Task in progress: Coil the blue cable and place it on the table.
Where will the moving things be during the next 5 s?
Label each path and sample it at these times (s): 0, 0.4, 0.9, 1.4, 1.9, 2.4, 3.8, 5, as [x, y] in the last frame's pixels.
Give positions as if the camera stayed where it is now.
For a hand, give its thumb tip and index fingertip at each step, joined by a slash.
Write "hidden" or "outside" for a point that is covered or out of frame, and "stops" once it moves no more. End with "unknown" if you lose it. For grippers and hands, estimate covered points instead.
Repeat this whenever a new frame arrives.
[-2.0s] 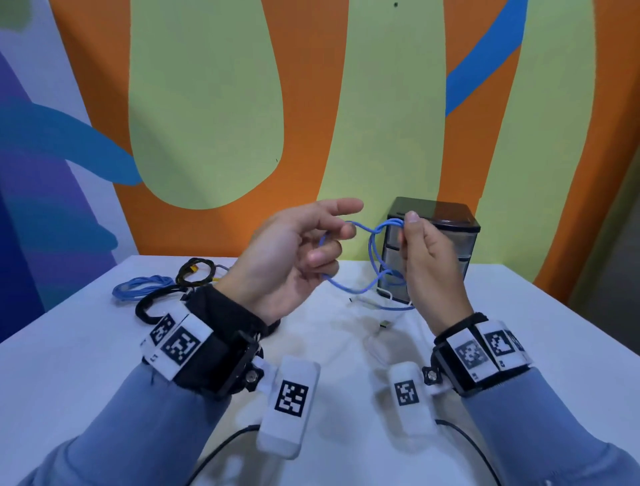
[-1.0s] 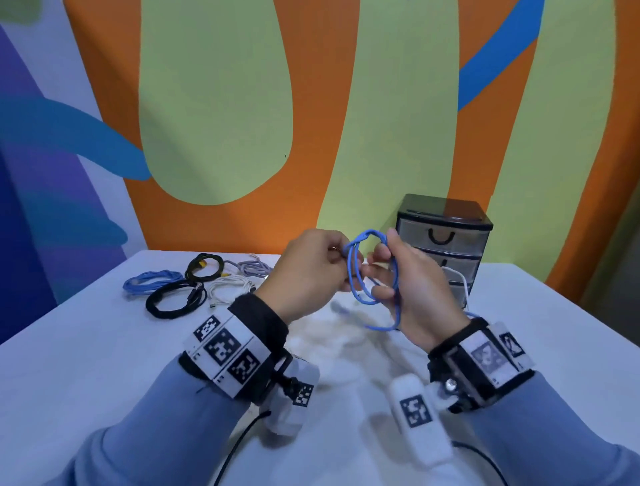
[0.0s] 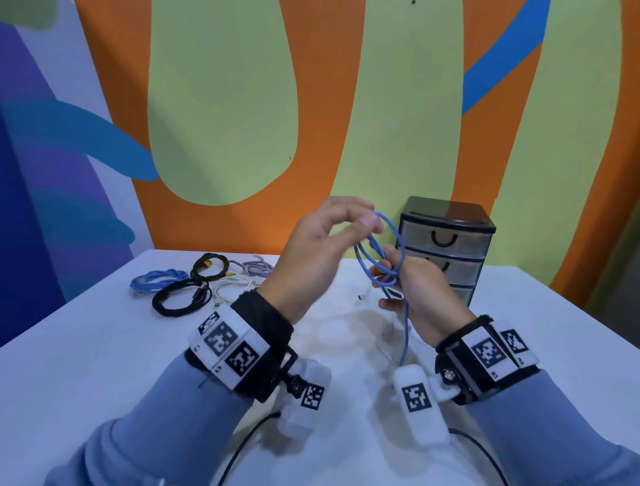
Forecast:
blue ethernet cable: [380, 253] [360, 242] [364, 236] [353, 244] [352, 236] [328, 241] [354, 248] [313, 277]
left hand: [368, 222]/[376, 235] [299, 182]/[310, 198] [316, 216]/[325, 220] [337, 211]/[348, 219] [369, 275]/[369, 266] [323, 249]/[326, 237] [286, 193]/[294, 206] [312, 220]/[262, 200]
right hand: [384, 246]/[372, 267] [388, 246]/[386, 266] [389, 221]/[372, 211] [363, 222]/[346, 222] [359, 223]/[348, 210] [340, 229]/[332, 237] [386, 221]/[383, 232] [328, 230]/[328, 266]

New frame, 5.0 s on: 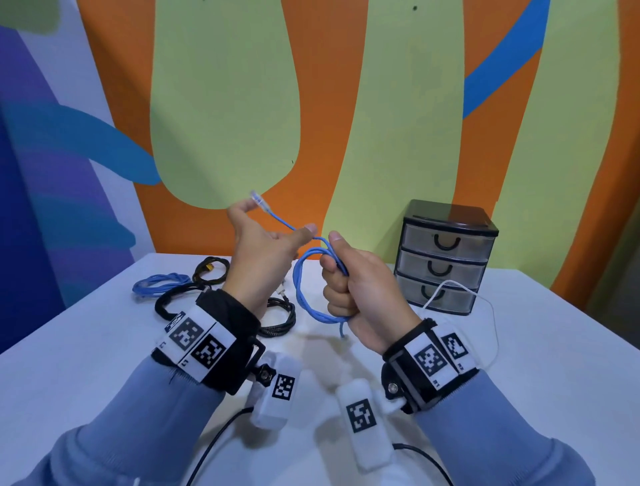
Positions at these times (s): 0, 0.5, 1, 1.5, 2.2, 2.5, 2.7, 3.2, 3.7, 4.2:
blue ethernet cable: [318, 281] [330, 272] [332, 282] [341, 297] [341, 274] [350, 260] [362, 260] [335, 275] [344, 257] [355, 258]
left hand: [317, 223]/[267, 204] [326, 226]/[328, 224] [314, 237]/[325, 241] [363, 233]/[362, 243] [355, 258]/[343, 238] [315, 207]/[320, 208] [323, 229]/[323, 227] [291, 207]/[289, 209] [336, 231]/[343, 234] [342, 246]/[340, 257]
right hand: [334, 233]/[335, 270] [353, 226]/[359, 260] [343, 230]/[365, 265] [354, 227]/[377, 266] [355, 225]/[339, 243] [361, 222]/[350, 249] [382, 216]/[371, 251] [345, 234]/[334, 269] [368, 219]/[367, 249] [375, 220]/[366, 245]

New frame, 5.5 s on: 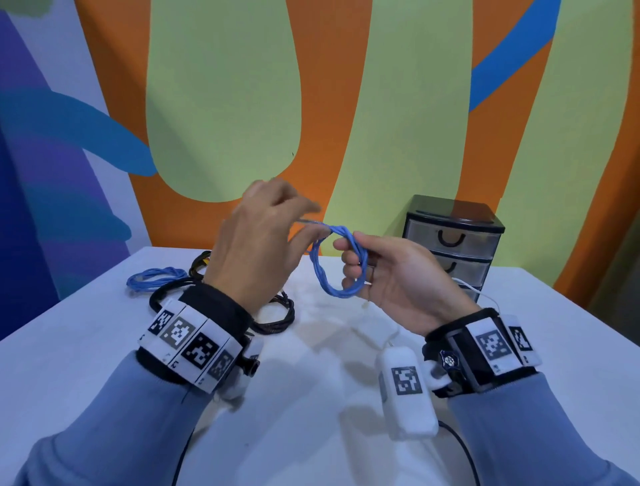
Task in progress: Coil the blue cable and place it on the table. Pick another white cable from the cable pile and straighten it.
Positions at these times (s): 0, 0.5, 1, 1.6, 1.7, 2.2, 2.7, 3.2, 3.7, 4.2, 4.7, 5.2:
blue ethernet cable: [339, 261] [338, 251] [359, 251] [343, 262] [335, 261] [335, 252] [337, 261] [283, 261] [198, 338] [167, 351] stops
white USB cable: [462, 283] [462, 283] [462, 283] [462, 283] [462, 283] [462, 283] [462, 283] [462, 283] [420, 368] [384, 332] [466, 327] [454, 450]
left hand: [327, 224]/[314, 214] [313, 220]/[326, 228] [330, 226]/[341, 223] [340, 260]/[317, 224] [326, 253]/[317, 231] [316, 226]/[327, 217] [325, 235]/[328, 231] [270, 236]/[271, 240] [183, 306]/[179, 313] [307, 315]/[315, 255] [355, 309]/[349, 344] [391, 409]/[377, 416]
right hand: [356, 236]/[336, 248] [354, 219]/[360, 235] [377, 217]/[387, 243] [352, 226]/[341, 239] [346, 230]/[326, 237] [354, 229]/[339, 234] [354, 233]/[351, 225] [383, 328]/[399, 319] [396, 365]/[400, 370] [383, 301]/[375, 319] [462, 289]/[457, 293] [377, 331]/[356, 377]

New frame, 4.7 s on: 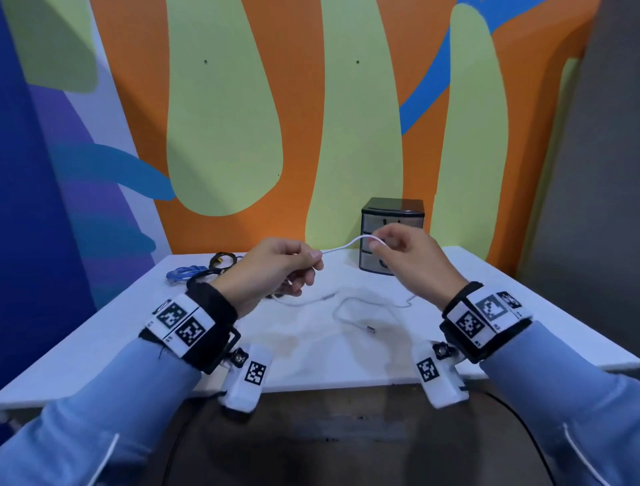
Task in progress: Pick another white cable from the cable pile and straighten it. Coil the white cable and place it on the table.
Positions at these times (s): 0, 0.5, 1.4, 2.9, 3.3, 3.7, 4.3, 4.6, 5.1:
white USB cable: [355, 243] [338, 265] [324, 258] [327, 236] [356, 235] [332, 240] [328, 245] [331, 243] [333, 244]
left hand: [318, 253]/[317, 271] [332, 285]/[330, 295] [320, 262]/[302, 287] [312, 206]/[311, 224] [349, 250]/[330, 264] [332, 225]/[321, 228] [322, 225]/[324, 224] [318, 230]/[330, 235] [336, 229]/[326, 226]
right hand: [373, 240]/[372, 243] [328, 260]/[320, 283] [349, 231]/[321, 235] [329, 221]/[320, 227] [361, 214]/[358, 208] [332, 236]/[317, 238] [335, 221]/[341, 235] [340, 218]/[337, 230] [338, 224]/[328, 233]

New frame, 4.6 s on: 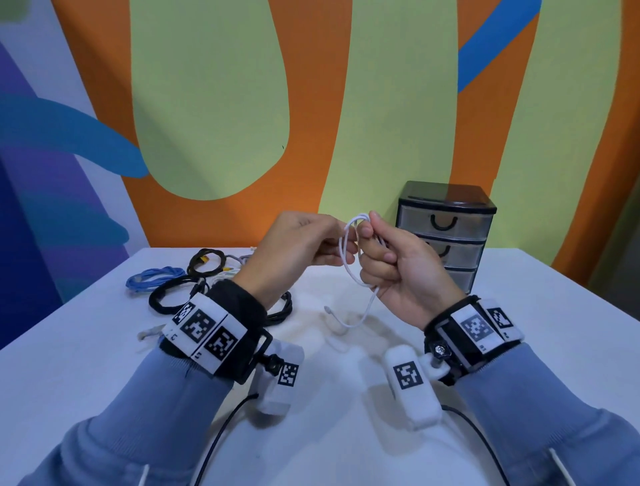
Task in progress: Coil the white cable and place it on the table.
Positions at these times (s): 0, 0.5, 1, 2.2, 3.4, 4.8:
white USB cable: [358, 256] [361, 257] [367, 255] [363, 259] [361, 245] [356, 242]
left hand: [337, 233]/[355, 241] [366, 234]/[350, 227] [340, 233]/[347, 226] [369, 249]/[357, 230] [342, 239]/[350, 211] [345, 243]/[337, 229]
right hand: [372, 215]/[368, 236] [368, 222]/[352, 237] [389, 221]/[385, 242] [374, 223]/[363, 249] [386, 211]/[379, 225] [374, 211]/[365, 229]

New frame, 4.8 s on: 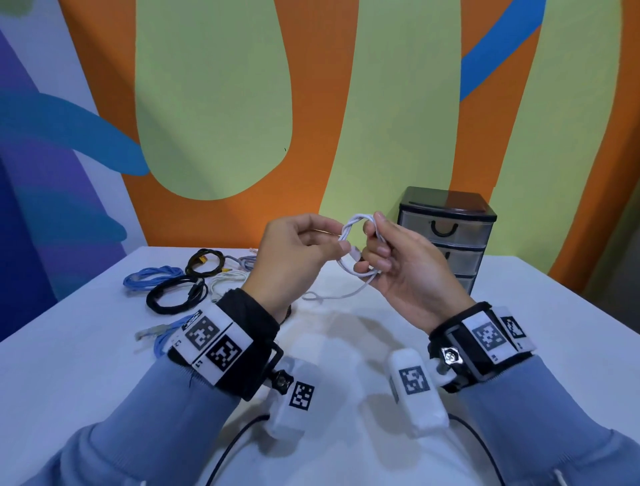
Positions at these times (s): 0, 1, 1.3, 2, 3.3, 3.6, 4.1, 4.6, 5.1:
white USB cable: [358, 246] [393, 233] [366, 249] [359, 240] [386, 236] [371, 246] [390, 242] [367, 261] [340, 260]
left hand: [346, 247]/[339, 233] [354, 266]/[339, 290] [341, 228]/[327, 213] [350, 232]/[353, 217] [338, 234]/[330, 226] [359, 261]/[365, 252] [338, 246]/[338, 248] [361, 257]/[367, 247] [325, 250]/[331, 239]
right hand: [376, 215]/[368, 234] [422, 199]/[406, 214] [386, 213]/[377, 237] [384, 215]/[346, 223] [413, 210]/[410, 226] [391, 217]/[391, 237] [410, 216]/[402, 227] [370, 228]/[355, 242] [349, 239]/[332, 243]

